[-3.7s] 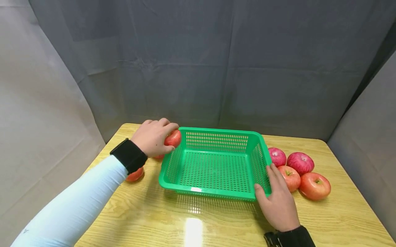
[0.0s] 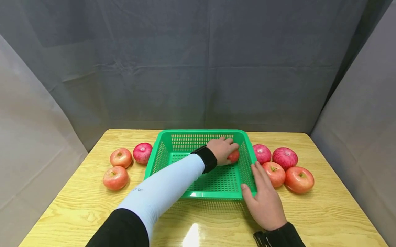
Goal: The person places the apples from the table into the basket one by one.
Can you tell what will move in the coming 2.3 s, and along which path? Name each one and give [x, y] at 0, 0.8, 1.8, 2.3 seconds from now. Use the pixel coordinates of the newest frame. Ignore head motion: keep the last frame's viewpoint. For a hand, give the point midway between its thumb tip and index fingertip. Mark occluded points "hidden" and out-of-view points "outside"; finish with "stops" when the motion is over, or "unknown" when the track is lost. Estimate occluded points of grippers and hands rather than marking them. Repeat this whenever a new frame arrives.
left hand: [240, 154] [240, 155] [241, 153] [234, 149]

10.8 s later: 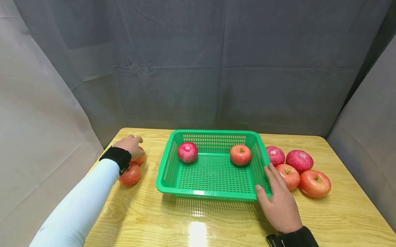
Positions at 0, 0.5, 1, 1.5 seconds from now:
red-yellow apple: [137, 156] [136, 155] [136, 155] [138, 148]

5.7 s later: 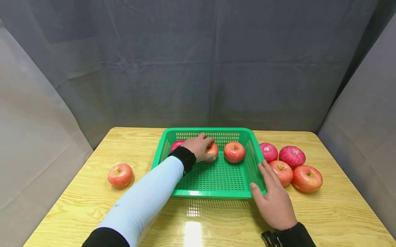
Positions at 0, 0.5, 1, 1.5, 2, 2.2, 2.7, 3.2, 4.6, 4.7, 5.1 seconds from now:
red apple: [121, 176] [121, 176] [121, 176] [121, 176] [121, 176] [121, 176] [120, 174] [121, 174] [172, 145] [180, 148] [206, 152]
left hand: [220, 148] [219, 138] [212, 141] [196, 143] [168, 150] [157, 156] [141, 166] [138, 169] [185, 144] [193, 146] [217, 152]

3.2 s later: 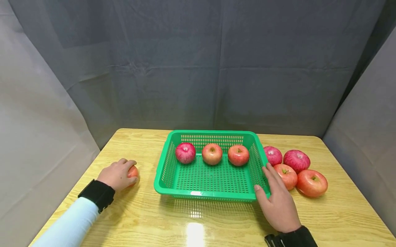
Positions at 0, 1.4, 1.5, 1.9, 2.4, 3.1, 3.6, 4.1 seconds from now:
red apple: [129, 174] [178, 148] [186, 151] [211, 155] [226, 162] [229, 168] stops
left hand: [144, 169] [190, 146] [197, 148] [221, 155] [237, 162] [241, 169] [240, 172] [237, 164]

